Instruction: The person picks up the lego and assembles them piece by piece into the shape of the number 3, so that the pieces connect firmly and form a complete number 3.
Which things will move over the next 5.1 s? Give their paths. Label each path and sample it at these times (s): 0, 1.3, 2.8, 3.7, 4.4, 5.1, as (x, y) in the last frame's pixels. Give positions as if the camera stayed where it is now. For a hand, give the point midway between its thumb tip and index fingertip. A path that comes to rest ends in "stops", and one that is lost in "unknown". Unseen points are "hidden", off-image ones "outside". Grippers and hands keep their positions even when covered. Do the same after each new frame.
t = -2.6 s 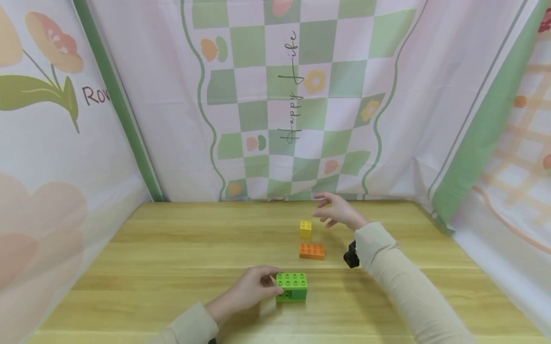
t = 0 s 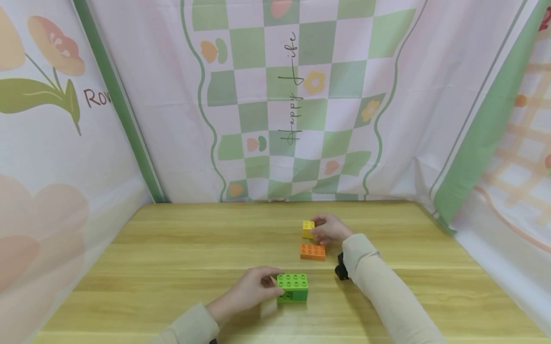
small yellow square lego brick: (308, 229) (321, 220) (308, 242) (303, 266) (301, 272) (301, 274)
right hand: (323, 226) (335, 217) (323, 239) (318, 262) (314, 268) (315, 271)

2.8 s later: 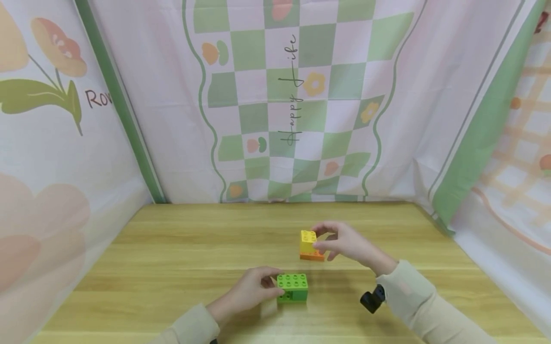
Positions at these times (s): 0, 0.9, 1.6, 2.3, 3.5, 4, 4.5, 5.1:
small yellow square lego brick: (308, 242) (303, 266) (300, 272) stops
right hand: (323, 239) (318, 262) (314, 268) (315, 271) (313, 273) stops

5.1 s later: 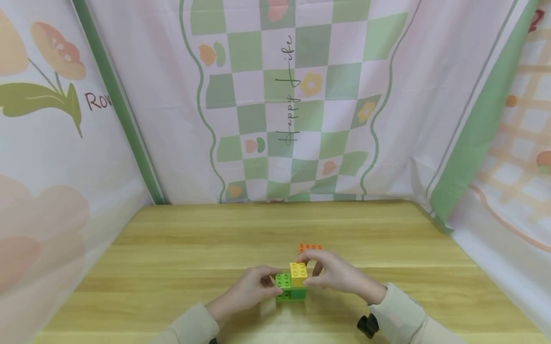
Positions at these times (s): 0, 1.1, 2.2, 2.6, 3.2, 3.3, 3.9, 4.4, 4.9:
right hand: (309, 273) (322, 252) (330, 242) (330, 243) (329, 244) (329, 245) (328, 250) stops

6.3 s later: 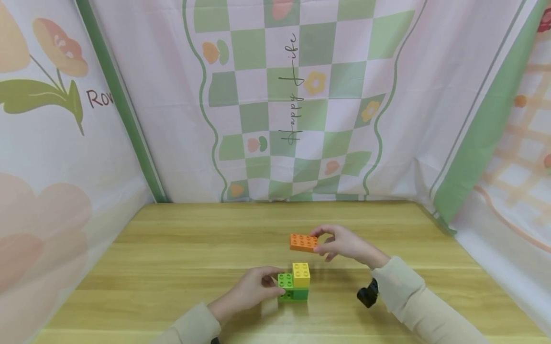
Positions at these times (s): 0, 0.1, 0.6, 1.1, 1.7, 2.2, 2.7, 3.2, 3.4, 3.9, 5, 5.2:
flat orange rectangular lego brick: (304, 243) (303, 243) (300, 245) (299, 249) (297, 257) (295, 262) (294, 264) stops
right hand: (323, 244) (322, 244) (320, 246) (319, 250) (317, 258) (315, 262) (314, 264) (312, 265) stops

